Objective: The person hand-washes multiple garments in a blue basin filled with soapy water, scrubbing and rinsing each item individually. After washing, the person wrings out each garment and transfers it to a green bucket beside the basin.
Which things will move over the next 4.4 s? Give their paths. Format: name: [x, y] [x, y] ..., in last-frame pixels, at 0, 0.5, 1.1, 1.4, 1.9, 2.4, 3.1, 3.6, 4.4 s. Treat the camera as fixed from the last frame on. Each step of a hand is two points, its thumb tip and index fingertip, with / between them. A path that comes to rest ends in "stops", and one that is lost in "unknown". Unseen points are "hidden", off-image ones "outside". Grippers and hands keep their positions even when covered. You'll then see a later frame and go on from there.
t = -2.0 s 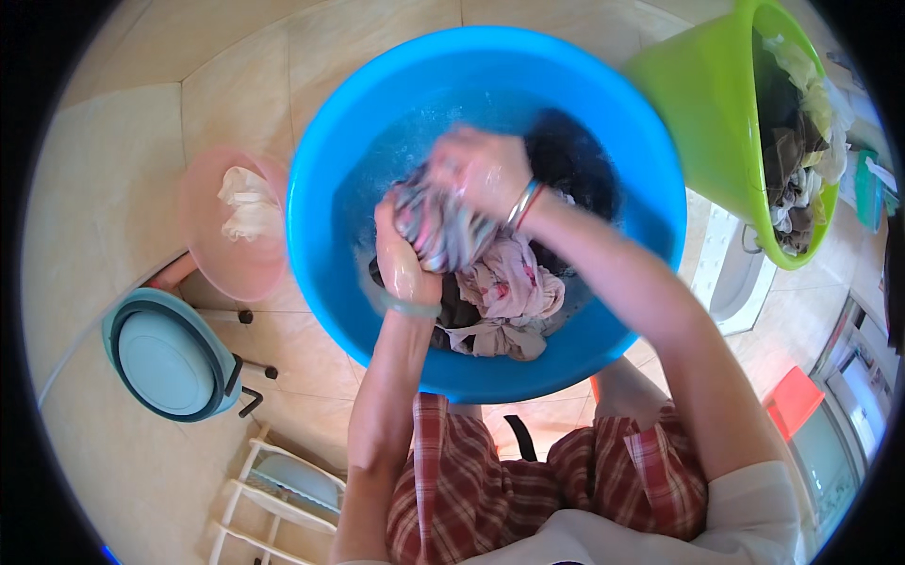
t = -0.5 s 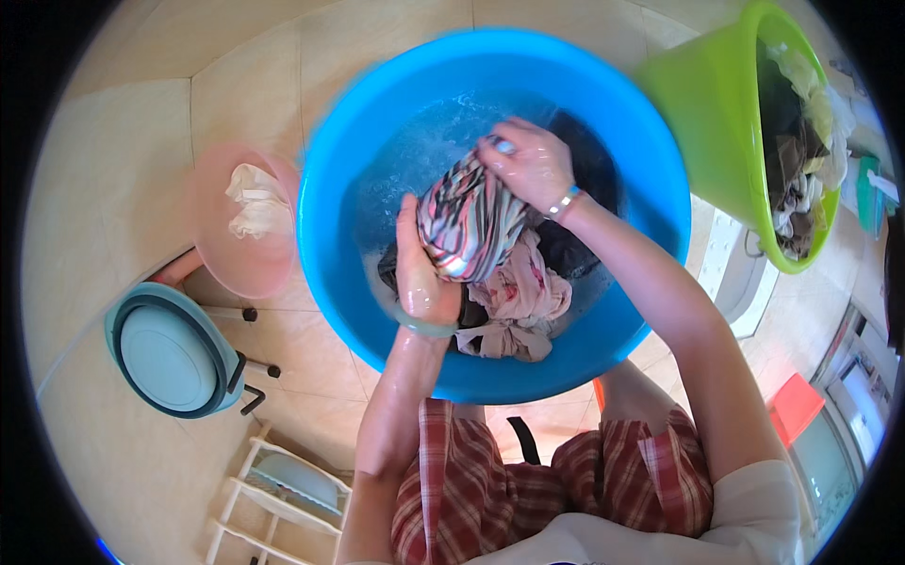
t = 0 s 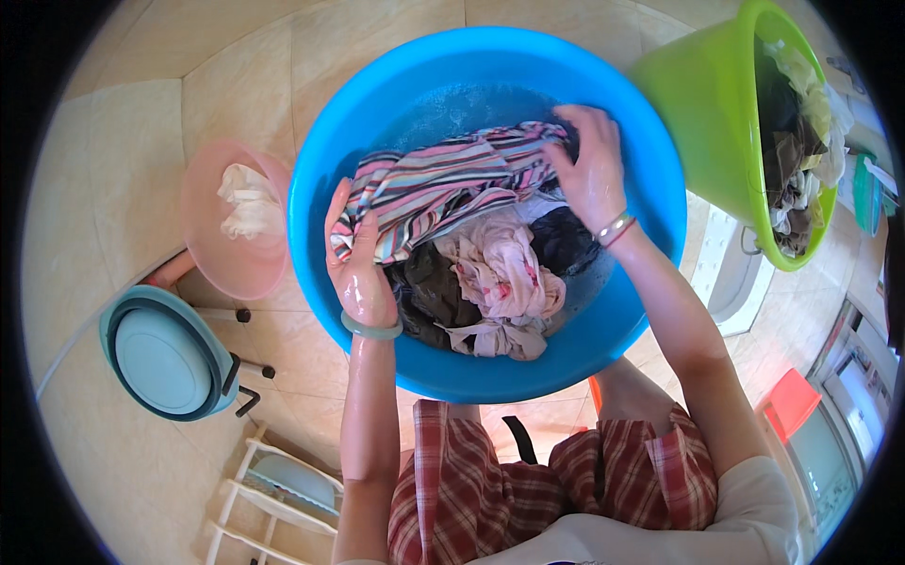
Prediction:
pink, black and white striped shirt: [445, 184] [514, 197] [536, 229] [473, 200] [434, 207] [518, 253] [468, 231] [464, 215] [477, 245]
left hand: [373, 214]/[349, 181] [572, 297]/[596, 274] [598, 345]/[600, 285] [408, 219]/[427, 195] [382, 236]/[397, 203] [546, 353]/[568, 322] [401, 287]/[391, 271] [467, 206]/[455, 202] [470, 215]/[481, 216]
right hand: [552, 141]/[565, 114] [492, 181]/[481, 162] [506, 207]/[495, 183] [527, 185]/[510, 172] [490, 203]/[484, 201] [469, 271]/[457, 229] [591, 345]/[608, 313] [538, 326]/[552, 318] [532, 210]/[520, 213]

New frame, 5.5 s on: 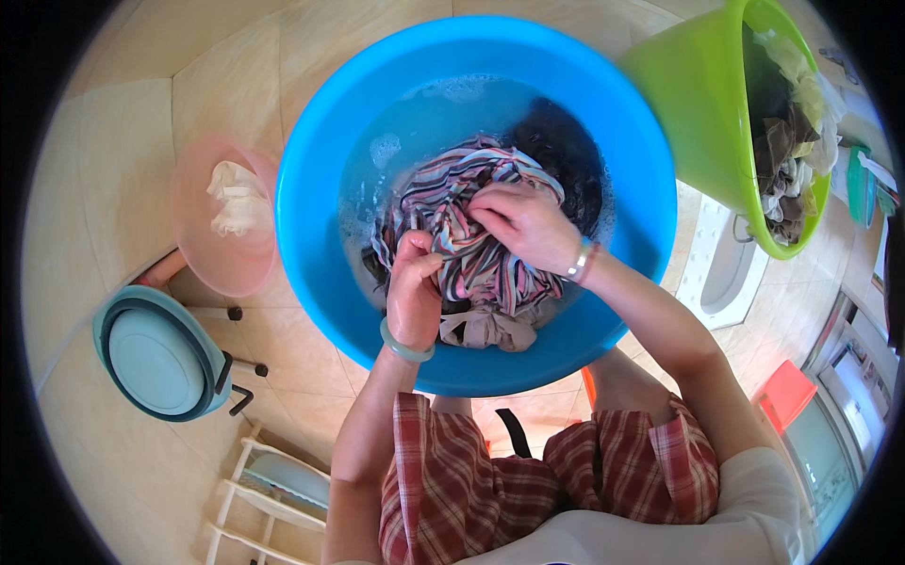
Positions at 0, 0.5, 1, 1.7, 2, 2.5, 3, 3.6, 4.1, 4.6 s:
pink, black and white striped shirt: [461, 226] [454, 230] [458, 239] [378, 455] [410, 166] [428, 158] [431, 154] [440, 121] [452, 204] [503, 248]
left hand: [436, 259]/[434, 248] [444, 287]/[429, 279] [401, 297]/[385, 292] unknown
right hand: [480, 218]/[478, 213] [487, 206]/[489, 205] [542, 182]/[541, 178] [445, 253]/[429, 198] [503, 136]/[513, 101] [460, 170]/[421, 131] [458, 133]/[431, 116] [480, 99]/[477, 20] [545, 109]/[481, 70] [534, 189]/[491, 167]

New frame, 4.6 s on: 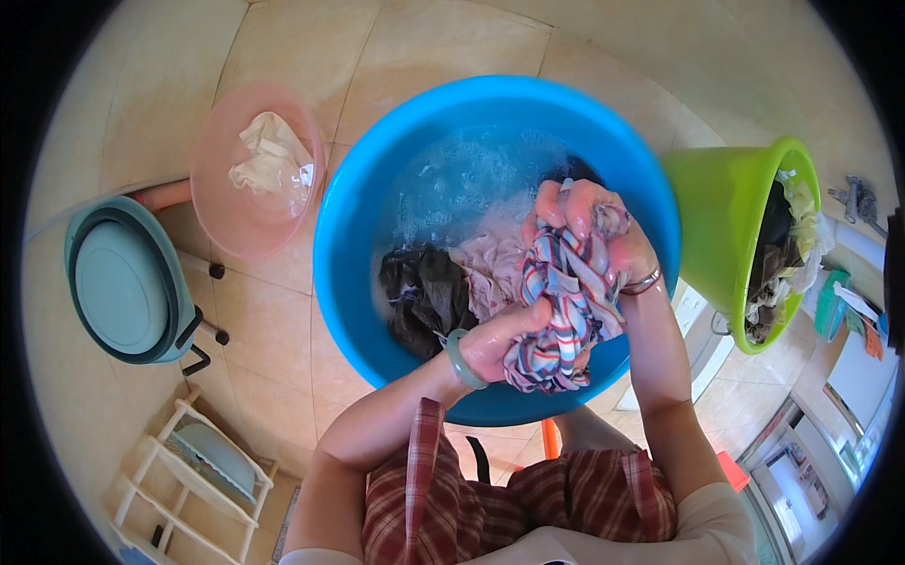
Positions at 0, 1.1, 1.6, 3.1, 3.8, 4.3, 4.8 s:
pink, black and white striped shirt: [566, 294] [558, 290] [579, 245] [536, 338] [503, 286] [608, 325] [802, 283]
left hand: [536, 301]/[588, 314] [580, 327]/[573, 295] [516, 253]/[531, 231] [577, 423]/[583, 421] [475, 250]/[475, 247] [650, 256]/[643, 238] [854, 230]/[831, 175]
right hand: [620, 258]/[583, 228] [545, 242]/[535, 230] [654, 178]/[624, 186] [497, 287]/[508, 320] [569, 266]/[539, 261] [632, 381]/[669, 324] [788, 318]/[798, 312]

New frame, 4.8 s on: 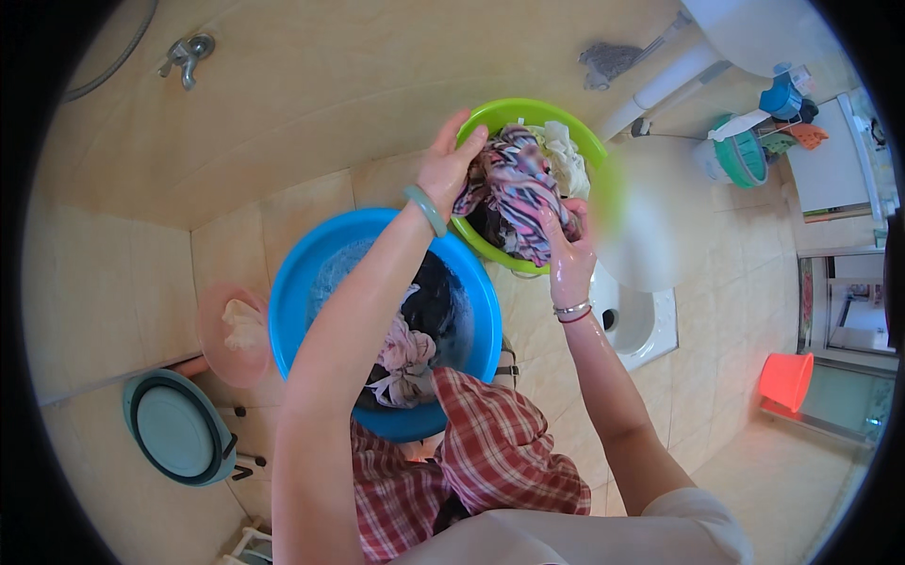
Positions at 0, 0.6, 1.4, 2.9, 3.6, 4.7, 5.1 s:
pink, black and white striped shirt: [516, 191] [485, 175] [494, 184] stops
black garment: [433, 297] [433, 297] [433, 297] [433, 297] [433, 297] [433, 297] [416, 279]
pale pink garment with red print: [406, 346] [406, 346] [389, 337] [431, 356] [416, 352] [419, 350] [423, 343]
pale lavender garment: [396, 293] [396, 293] [396, 293] [397, 306] [393, 313] [351, 281] [351, 281]
left hand: [484, 127]/[472, 115] [477, 178]/[472, 155] [376, 341]/[377, 337] [438, 384]/[446, 377] [376, 379]/[358, 341] [431, 384]/[436, 360] [393, 322]/[391, 307]
right hand: [535, 219]/[553, 205] [498, 195]/[499, 173] [419, 346]/[411, 330] [434, 302]/[436, 305] [442, 335]/[433, 318] [392, 314]/[397, 317] [411, 274]/[415, 274]

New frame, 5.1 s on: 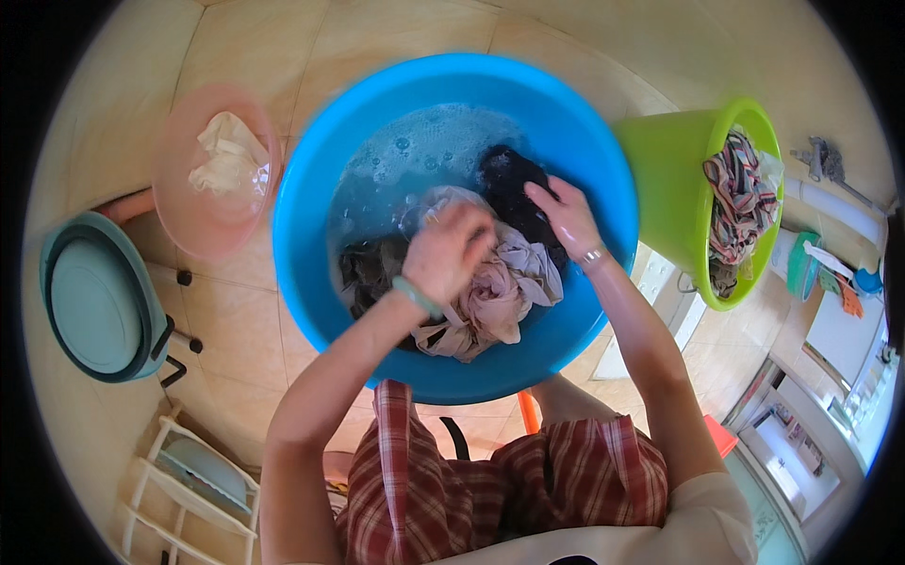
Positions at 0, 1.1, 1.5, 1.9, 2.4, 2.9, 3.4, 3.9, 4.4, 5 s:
black garment: [518, 192] [439, 170] [432, 162] [426, 205] [438, 217] [430, 197] [416, 222] [436, 203] [402, 192] [417, 192]
left hand: [480, 246]/[484, 223] [390, 184]/[348, 163] [412, 160]/[398, 146] [406, 136]/[448, 141] [399, 177]/[414, 177] [390, 164]/[386, 160] [397, 159]/[434, 160] [404, 170]/[409, 171] [381, 154]/[399, 152] [355, 189]/[389, 186]
right hand: [527, 189]/[526, 189] [506, 176]/[531, 137] [451, 175]/[460, 144] [383, 312]/[386, 298] [437, 168]/[441, 176] [442, 168]/[449, 155] [354, 300]/[370, 288] [450, 161]/[459, 165] [414, 202]/[423, 179] [358, 240]/[378, 239]

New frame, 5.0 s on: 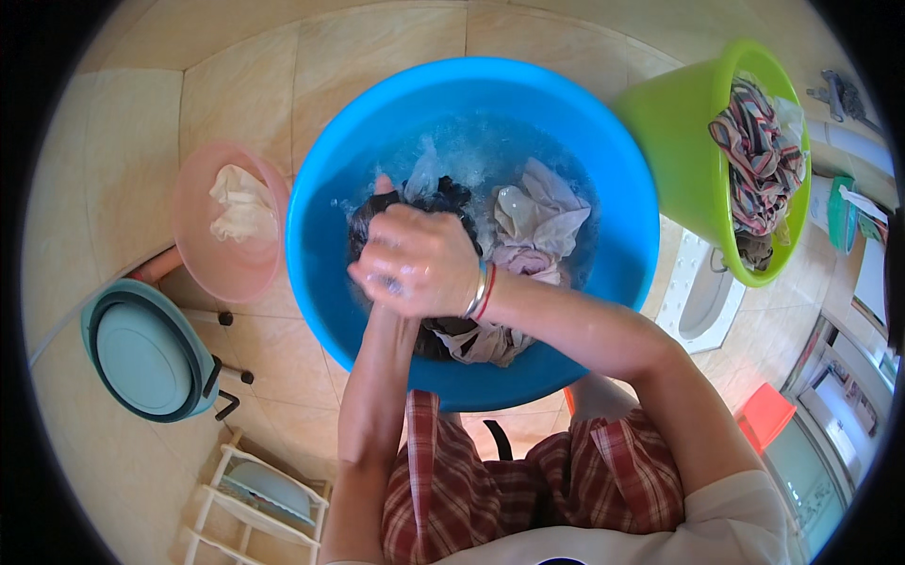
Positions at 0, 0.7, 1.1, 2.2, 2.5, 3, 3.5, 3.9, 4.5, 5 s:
black garment: [417, 212] [423, 184] [418, 224] [426, 189] [431, 217] [416, 207] [426, 201] [424, 223] [425, 215] [428, 188]
left hand: [360, 218]/[390, 210] [383, 183]/[400, 178] [381, 177]/[407, 155] [389, 183]/[397, 177] [399, 181]/[416, 160] [379, 202]/[404, 184] [363, 200]/[377, 197] [397, 188]/[424, 177] [382, 208]/[404, 185] [354, 207]/[368, 200]
right hand: [365, 271]/[384, 267] [458, 155]/[459, 147] [378, 347]/[381, 324] [452, 168]/[453, 156] [391, 342]/[397, 324] [374, 262]/[390, 253] [460, 178]/[460, 149] [383, 329]/[393, 309] [365, 287]/[374, 278] [462, 177]/[476, 144]

